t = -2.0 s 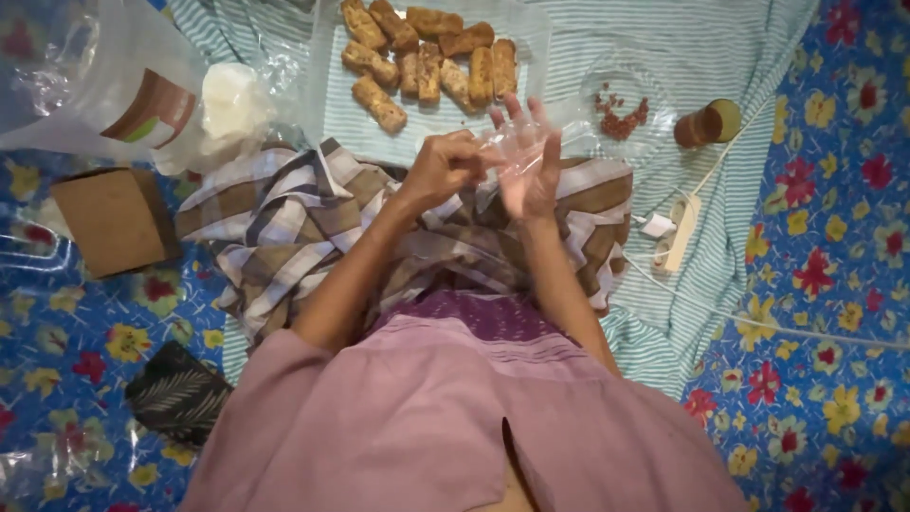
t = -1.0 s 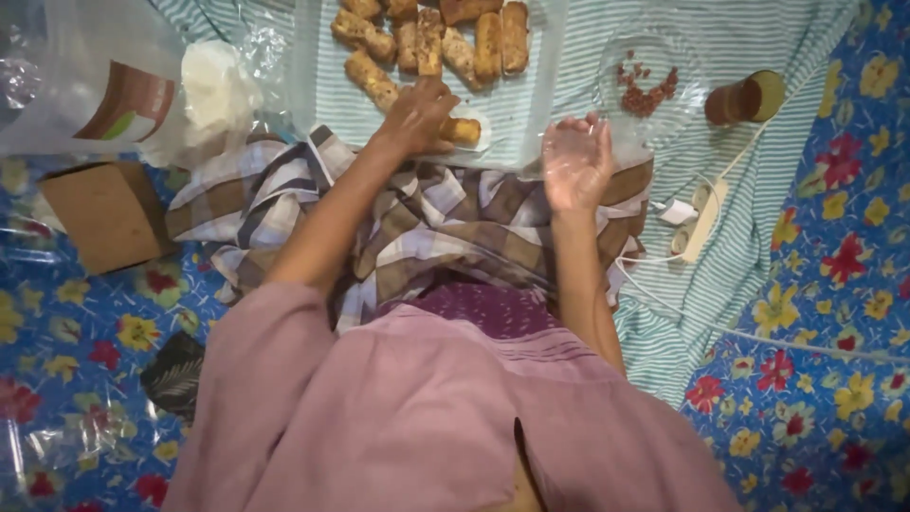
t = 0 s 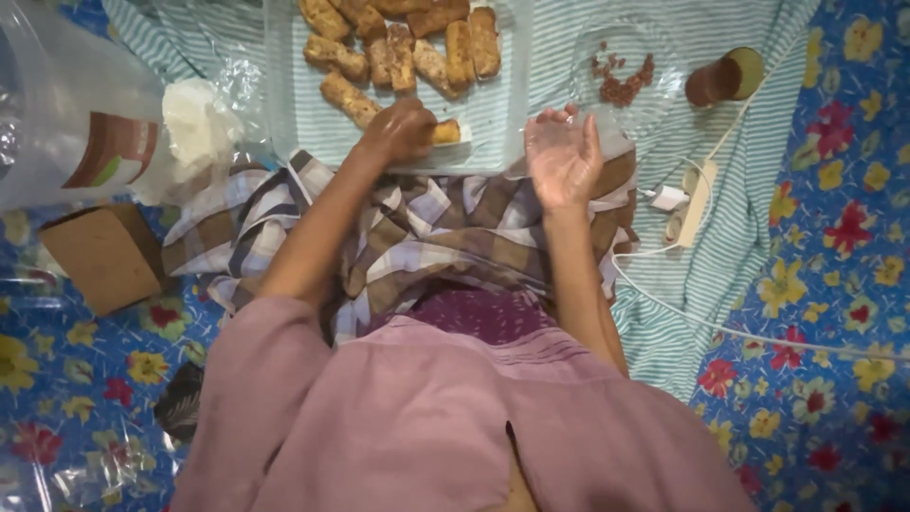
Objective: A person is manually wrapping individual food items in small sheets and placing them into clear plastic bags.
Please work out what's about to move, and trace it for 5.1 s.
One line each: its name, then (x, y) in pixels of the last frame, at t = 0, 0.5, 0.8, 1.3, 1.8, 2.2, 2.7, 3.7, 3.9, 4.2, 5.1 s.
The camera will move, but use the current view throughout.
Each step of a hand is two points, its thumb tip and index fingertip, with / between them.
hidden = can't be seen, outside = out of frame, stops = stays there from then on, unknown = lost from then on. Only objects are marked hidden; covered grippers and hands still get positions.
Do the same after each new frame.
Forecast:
fried roll on white paper liner: (437, 134) (447, 162) (467, 177) (493, 171) (507, 163) (509, 164) (511, 154) (477, 152) (470, 158) (481, 151) (495, 132)
small clear plastic bag: (576, 144) (567, 137) (558, 136) (556, 132) (556, 138) (545, 141) (543, 132) (496, 136) (485, 143) (489, 149) (491, 161)
left hand: (428, 148)/(433, 124) (441, 185)/(442, 147) (458, 200)/(461, 163) (490, 183)/(488, 157) (513, 179)/(501, 155) (486, 195)/(482, 174) (484, 194)/(486, 188) (457, 189)/(443, 184) (456, 194)/(443, 190) (447, 189)/(438, 199) (461, 191)/(440, 213)
right hand: (592, 113)/(572, 100) (588, 101)/(564, 86) (580, 103)/(554, 86) (558, 112)/(541, 90) (550, 118)/(538, 95) (547, 115)/(538, 95) (510, 127)/(502, 109) (521, 137)/(498, 58) (507, 109)/(494, 71) (487, 121)/(496, 80) (478, 137)/(485, 90)

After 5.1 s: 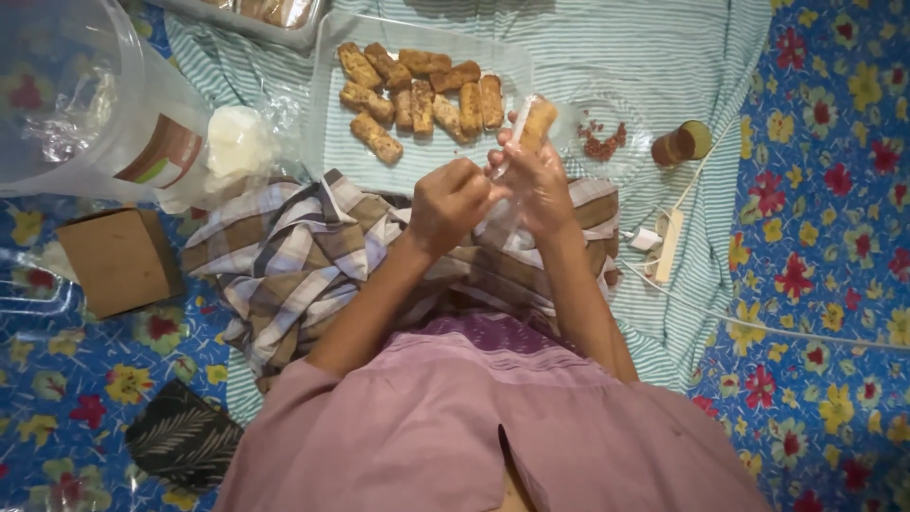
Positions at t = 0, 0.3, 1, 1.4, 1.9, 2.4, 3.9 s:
fried roll on white paper liner: (529, 135) (515, 161) (461, 214) (457, 211) (458, 214) (459, 220) (460, 204)
small clear plastic bag: (520, 164) (517, 193) (481, 222) (472, 214) stops
left hand: (499, 181)/(479, 201) (493, 200)/(477, 192) (458, 190)/(455, 188) (444, 189)/(437, 188) (440, 190)/(429, 197) (432, 200)/(433, 189) (458, 206)/(449, 190)
right hand: (508, 147)/(512, 114) (502, 185)/(494, 162) (474, 231)/(465, 203) (478, 196)/(485, 202) (468, 194)/(489, 204) (467, 208)/(489, 211) (461, 198)/(455, 163)

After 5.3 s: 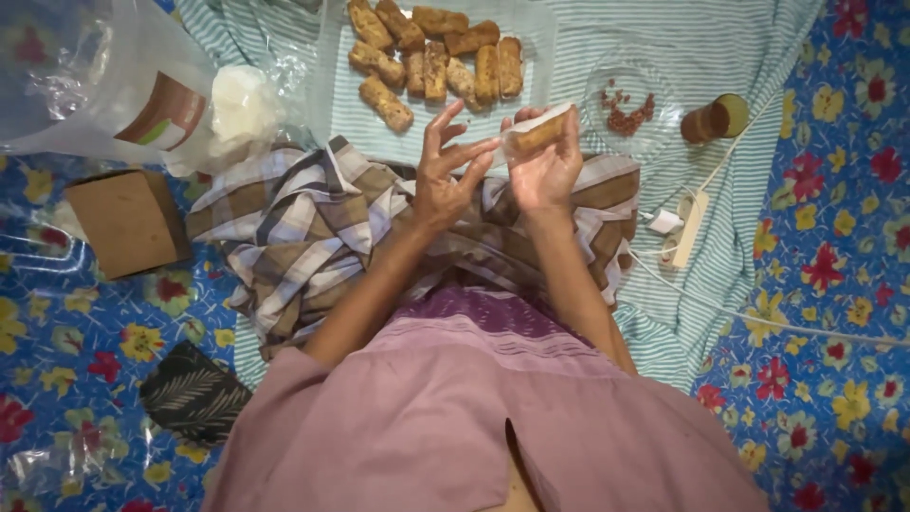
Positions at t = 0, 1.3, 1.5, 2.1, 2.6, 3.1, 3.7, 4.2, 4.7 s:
fried roll on white paper liner: (537, 132) (547, 128) (543, 131) (538, 131) (526, 139) (517, 142) (506, 151) (499, 155) (483, 151)
small clear plastic bag: (535, 134) (542, 130) (537, 132) (534, 134) (521, 142) (513, 147) (505, 153) (498, 157) (483, 153)
left hand: (490, 157)/(495, 142) (490, 169)/(472, 155) (508, 170)/(486, 140) (509, 164)/(494, 150) (494, 161)/(488, 160) (485, 171)/(486, 162) (477, 170)/(482, 162) (484, 181)/(470, 147) (480, 180)/(466, 145)
right hand: (574, 112)/(547, 104) (572, 112)/(557, 110) (568, 116)/(552, 113) (564, 118)/(548, 110) (552, 119)/(531, 114) (544, 122)/(517, 117) (526, 127)/(501, 129) (502, 143)/(492, 137) (474, 160)/(481, 139)

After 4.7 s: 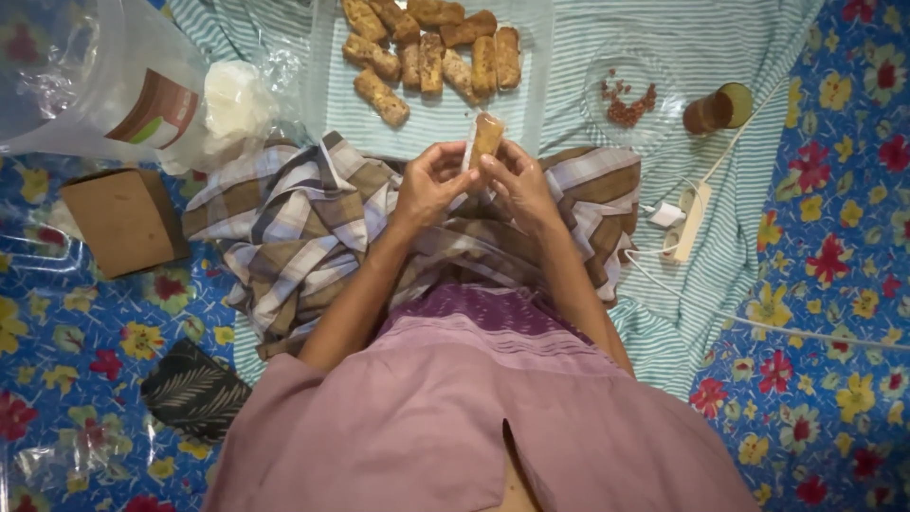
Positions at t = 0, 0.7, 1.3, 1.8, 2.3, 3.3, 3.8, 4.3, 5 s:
fried roll on white paper liner: (483, 146) (485, 151) (460, 125) stops
small clear plastic bag: (483, 148) (485, 151) (460, 125) stops
left hand: (481, 176)/(466, 140) (481, 173)/(472, 146) (459, 133)/(456, 120) (453, 132)/(448, 120) (453, 126)/(447, 115) (453, 118)/(443, 117) (507, 142)/(506, 90) (554, 113)/(548, 57) (293, 61)/(300, 59)
right hand: (474, 155)/(481, 134) (482, 157)/(502, 132) (553, 173)/(553, 156) (557, 169)/(554, 150) (560, 170)/(558, 152) (566, 164)/(555, 154) (547, 104)/(517, 90) (546, 87)/(547, 40) (587, 90)/(551, 80)

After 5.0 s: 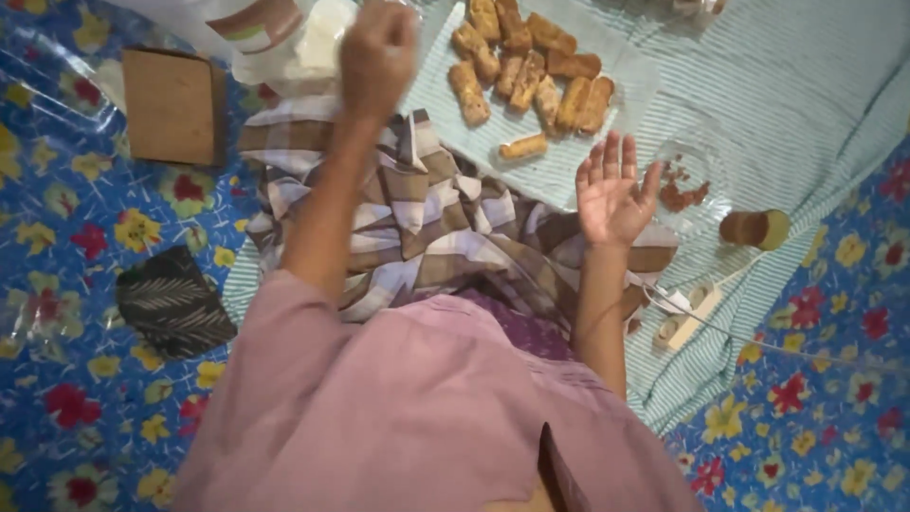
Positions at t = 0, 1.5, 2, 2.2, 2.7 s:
crinkled clear plastic packet: hidden (335, 48) (415, 22) stops
left hand: (403, 23)/(410, 24) outside (415, 56)/(404, 29) (392, 36)/(387, 23) (526, 155)/(507, 117)
right hand: (657, 164)/(628, 141) (566, 179)/(562, 162) (618, 205)/(618, 192) (622, 211)/(618, 200) (626, 206)/(616, 188)

